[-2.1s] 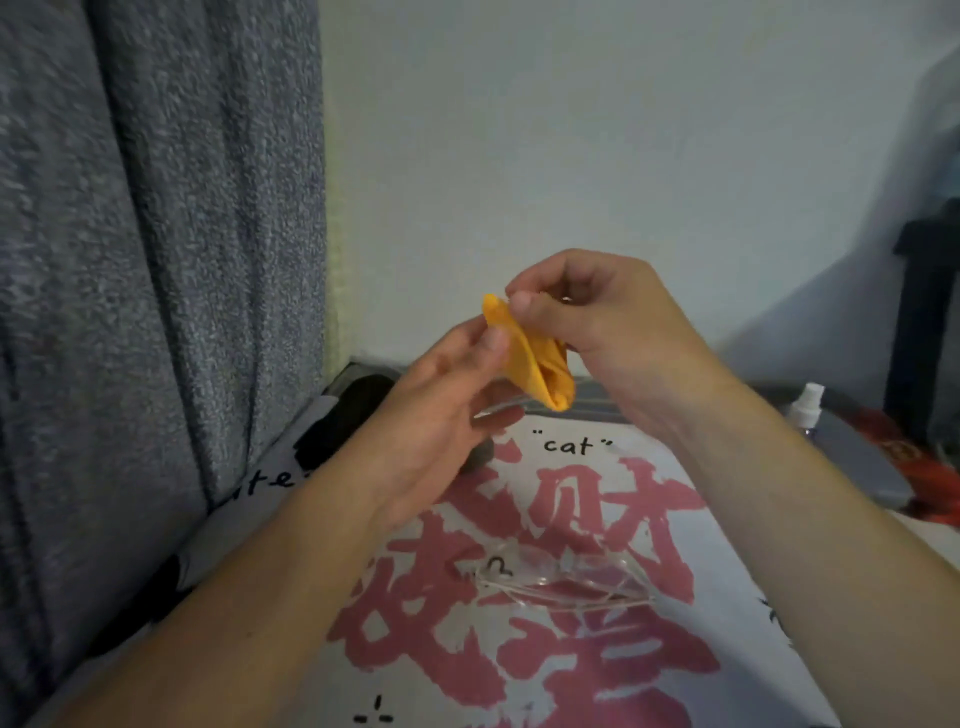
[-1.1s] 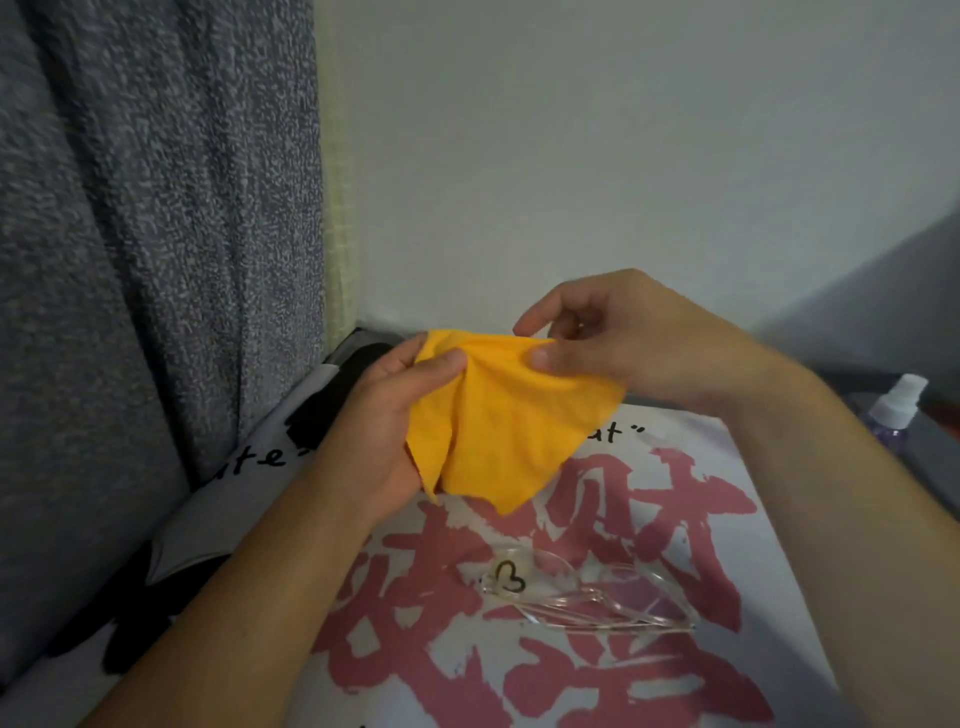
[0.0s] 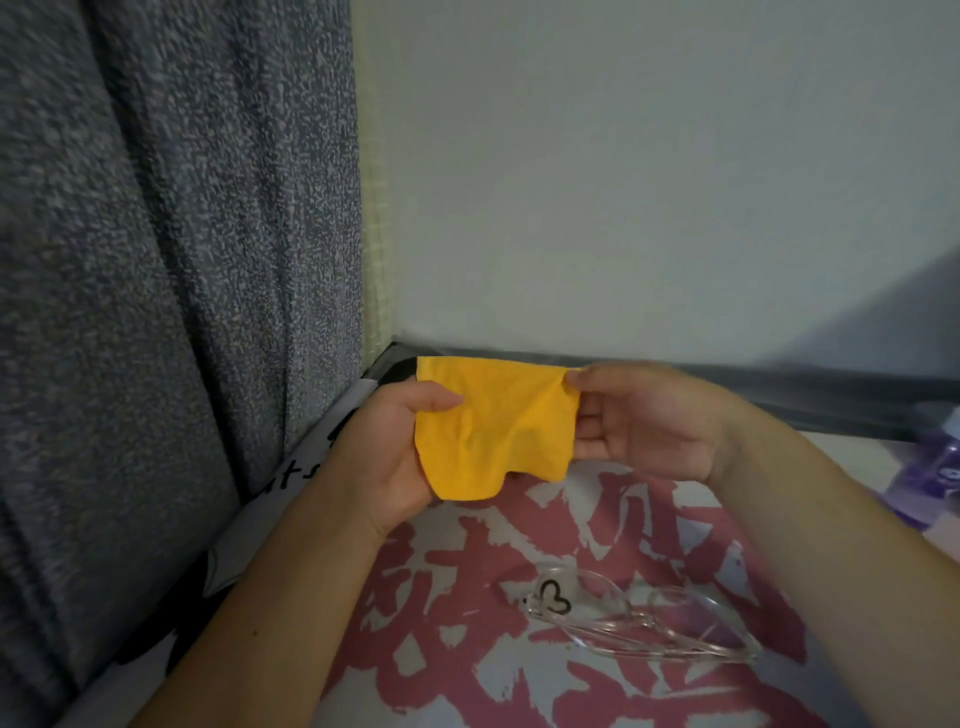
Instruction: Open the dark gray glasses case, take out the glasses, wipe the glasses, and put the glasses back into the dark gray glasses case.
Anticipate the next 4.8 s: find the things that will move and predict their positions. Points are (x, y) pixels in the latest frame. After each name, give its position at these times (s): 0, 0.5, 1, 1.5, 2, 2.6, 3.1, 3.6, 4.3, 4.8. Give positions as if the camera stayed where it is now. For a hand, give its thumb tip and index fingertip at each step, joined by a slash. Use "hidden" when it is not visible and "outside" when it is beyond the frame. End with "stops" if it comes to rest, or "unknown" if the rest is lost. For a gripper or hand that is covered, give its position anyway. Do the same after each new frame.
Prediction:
yellow cleaning cloth: (495, 420) (534, 399) (548, 408) (539, 403) (536, 404) (525, 391) (542, 386) (547, 390) (634, 386) (585, 470)
dark gray glasses case: (470, 477) (470, 477) (470, 477) (470, 477) (470, 477) (470, 477) (470, 477) (470, 477) (502, 443) (515, 425)
left hand: (464, 404)/(495, 382) (474, 400)/(496, 388) (458, 378)/(491, 376) (452, 378)/(480, 384) (448, 384)/(484, 390) (463, 389)/(476, 371) (469, 398)/(485, 403) (467, 418)/(492, 433) (493, 468)/(495, 406) (545, 421)/(505, 402)
right hand: (560, 382)/(536, 392) (611, 359)/(610, 362) (624, 353)/(607, 351) (606, 376)/(606, 370) (613, 355)/(605, 349) (599, 392)/(599, 317) (621, 360)/(601, 337) (637, 365)/(607, 377) (625, 337)/(598, 311) (547, 423)/(527, 422)

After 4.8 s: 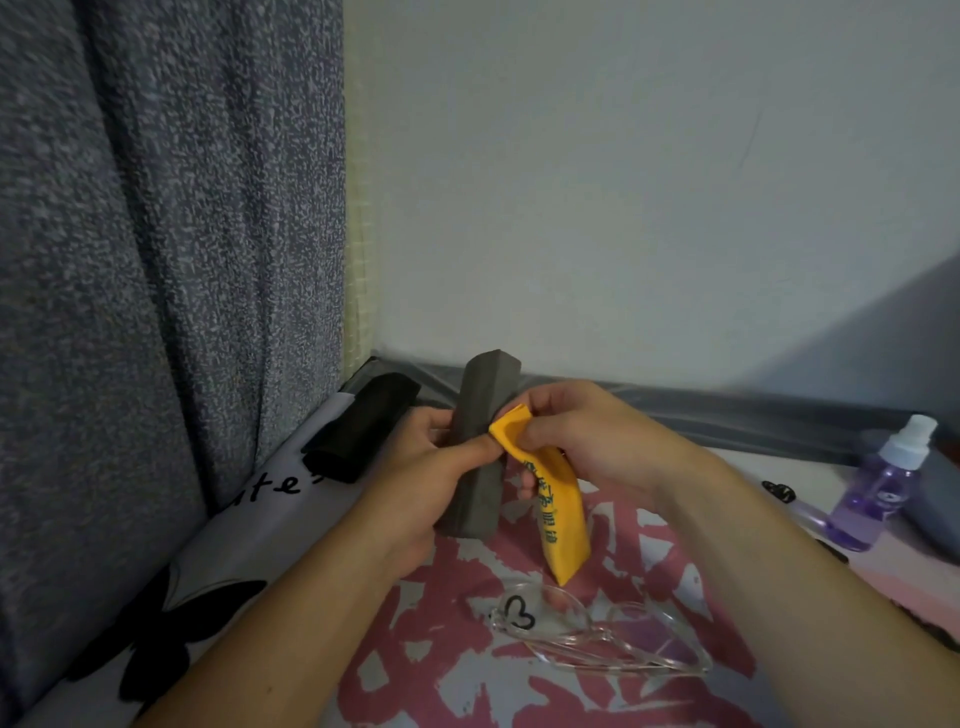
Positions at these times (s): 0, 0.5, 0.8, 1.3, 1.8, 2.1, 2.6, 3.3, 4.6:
yellow cleaning cloth: (552, 488) (573, 497) (591, 311) (481, 437) (492, 470) (516, 490) (496, 501) (484, 493) (523, 530)
dark gray glasses case: (480, 443) (494, 447) (502, 473) (459, 470) (475, 471) (498, 487) (482, 500) (476, 502) (518, 533)
clear-framed glasses: (603, 630) (603, 630) (603, 630) (603, 630) (603, 630) (603, 630) (603, 630) (585, 622) (617, 532)
left hand: (515, 440)/(479, 420) (462, 406)/(494, 405) (480, 410)/(522, 419) (446, 400)/(495, 417) (470, 406)/(508, 418) (495, 430)/(524, 444) (491, 438)/(518, 453) (476, 429)/(493, 446) (613, 595)/(635, 501)
right hand: (517, 442)/(499, 440) (550, 449)/(541, 449) (602, 295)/(616, 278) (491, 480)/(485, 475) (552, 439)/(499, 449) (562, 446)/(546, 458) (556, 452)/(516, 461) (671, 658)/(682, 655) (687, 459)/(675, 453)

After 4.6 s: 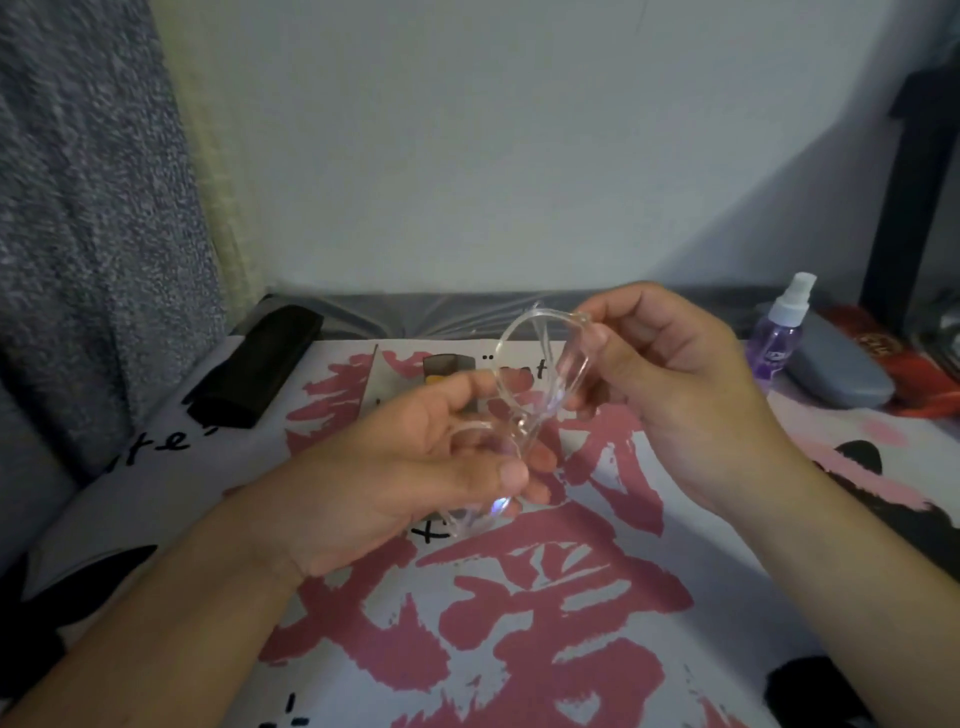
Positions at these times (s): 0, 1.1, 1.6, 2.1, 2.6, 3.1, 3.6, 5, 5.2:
dark gray glasses case: (420, 378) (420, 378) (420, 378) (420, 378) (420, 378) (406, 455) (398, 455) (438, 439) (438, 439)
clear-framed glasses: (521, 420) (423, 354) (403, 415) (416, 430) (417, 420) (411, 423) (440, 375) (427, 429) (432, 426)
left hand: (519, 482)/(540, 389) (433, 376)/(449, 374) (370, 420)/(377, 413) (391, 413)/(419, 400) (334, 395)/(358, 424) (338, 407)/(359, 403) (337, 382)/(357, 365) (421, 417)/(427, 427) (417, 412)/(428, 430)
right hand: (585, 335)/(573, 330) (547, 349)/(529, 355) (570, 343)/(520, 389) (560, 347)/(520, 389) (503, 406)/(487, 414) (420, 357)/(434, 393) (410, 317)/(413, 322) (483, 342)/(469, 344) (481, 348)/(468, 351)

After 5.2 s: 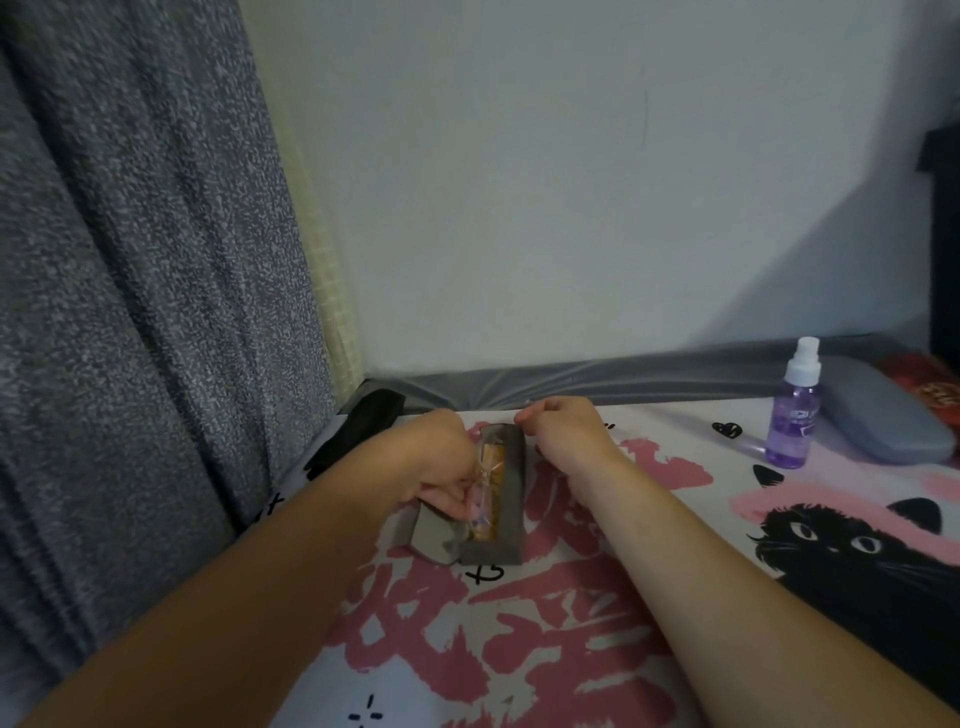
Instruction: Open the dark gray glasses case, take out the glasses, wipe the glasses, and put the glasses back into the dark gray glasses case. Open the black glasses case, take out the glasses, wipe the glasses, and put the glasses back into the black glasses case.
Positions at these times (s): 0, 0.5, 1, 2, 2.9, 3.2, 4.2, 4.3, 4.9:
dark gray glasses case: (483, 495) (483, 495) (477, 496) (465, 473) (694, 395) (958, 321) (783, 399) (782, 400) (783, 412)
purple spray bottle: (794, 407) (794, 407) (794, 407) (794, 407) (794, 407) (801, 389) (594, 385) (596, 388) (595, 393)
black glasses case: (355, 431) (355, 431) (355, 431) (355, 431) (355, 431) (355, 431) (355, 431) (355, 431) (373, 421)
left hand: (471, 473)/(480, 488) (455, 483)/(477, 497) (429, 447)/(432, 409) (452, 513)/(428, 435) (573, 404)/(554, 353) (850, 438)/(810, 386) (619, 417)/(601, 384) (623, 425)/(587, 378) (384, 440)/(355, 422)
right hand: (526, 418)/(513, 421) (523, 418)/(512, 423) (511, 414)/(497, 425) (518, 380)/(516, 409) (786, 435)/(765, 376) outside (787, 453)/(839, 434) (787, 449)/(844, 429) (737, 458)/(737, 437)

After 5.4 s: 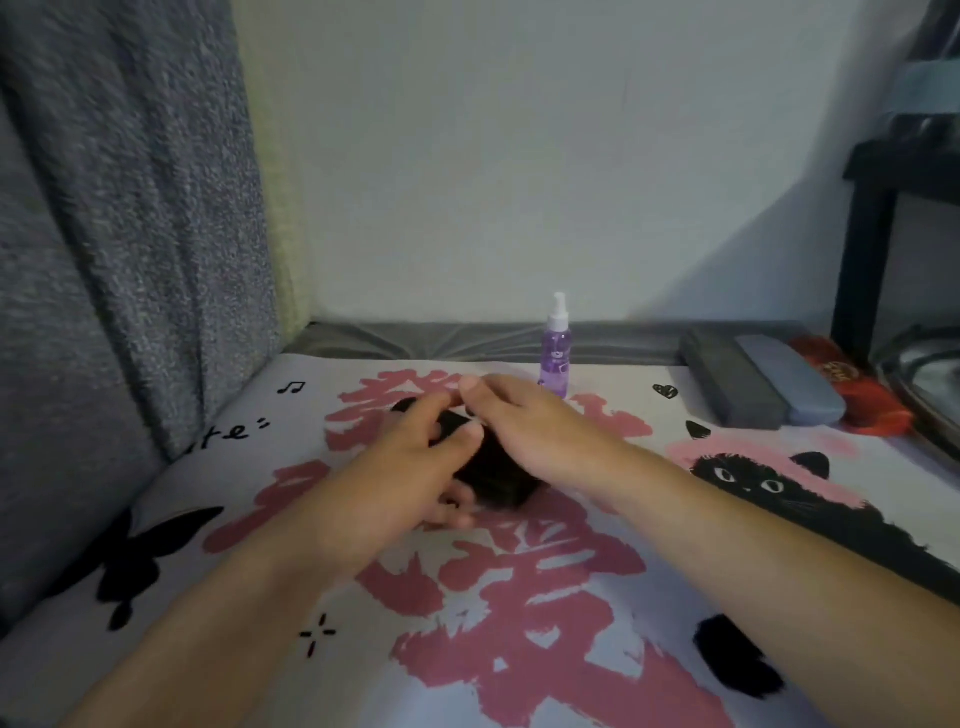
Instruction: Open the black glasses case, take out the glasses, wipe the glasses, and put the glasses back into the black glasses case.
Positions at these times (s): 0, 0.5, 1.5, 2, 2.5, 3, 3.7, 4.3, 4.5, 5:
black glasses case: (483, 458) (461, 455) (447, 441) (387, 413) (387, 409) (387, 409) (387, 409) (394, 417) (392, 411) (385, 415)
dark-framed glasses: hidden hidden (409, 415) (418, 412) (432, 471) (433, 452) (454, 396) (542, 507) stops
left hand: (474, 418)/(479, 392) (446, 480)/(458, 416) (413, 480)/(411, 371) (350, 397)/(368, 359) (447, 480)/(448, 493) (447, 478)/(439, 480) (408, 398)/(397, 412) (375, 421)/(373, 396) (380, 426)/(370, 381) (376, 427)/(371, 377)
right hand: (460, 373)/(448, 398) (482, 502)/(462, 422) (492, 441)/(500, 441) (516, 426)/(514, 418) (512, 474)/(517, 464) (515, 469)/(507, 463) (593, 349)/(584, 359) (632, 395)/(623, 391) (466, 391)/(456, 404) (434, 390)/(437, 402)

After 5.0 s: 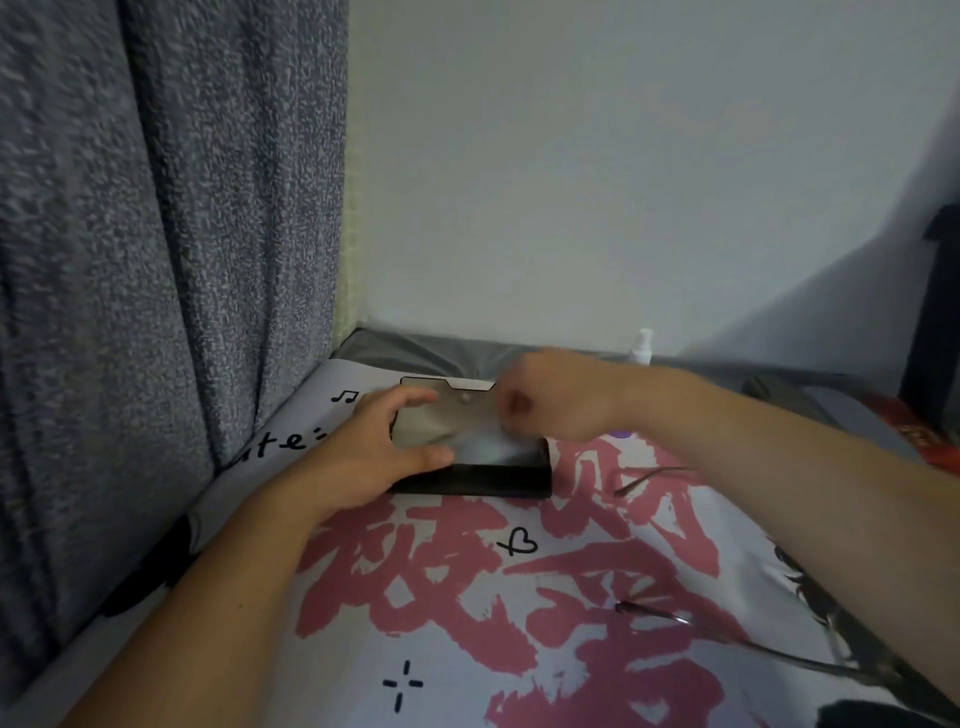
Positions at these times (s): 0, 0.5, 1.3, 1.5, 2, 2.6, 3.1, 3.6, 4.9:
black glasses case: (471, 443) (527, 463) stops
dark-framed glasses: (833, 638) (833, 638) (833, 638) (833, 638) (833, 638) (833, 638) (833, 638) (874, 623) (520, 407)
light blue cleaning cloth: (487, 446) (546, 444) (484, 458) (509, 458) (484, 514) (504, 447) (459, 510) (455, 532) (455, 532)
left hand: (458, 454)/(447, 398) (527, 424)/(514, 395) (471, 386)/(466, 389) (512, 414)/(499, 406) (513, 408)/(515, 423) (417, 371)/(414, 388) (394, 378)/(403, 378) (464, 418)/(473, 418) (418, 357)/(430, 361)
right hand: (516, 419)/(520, 432) (539, 395)/(550, 421) (534, 408)/(517, 389) (520, 390)/(524, 376) (493, 409)/(486, 393) (570, 359)/(552, 344) (487, 383)/(471, 379) (672, 673)/(724, 645) (687, 342)/(683, 341)

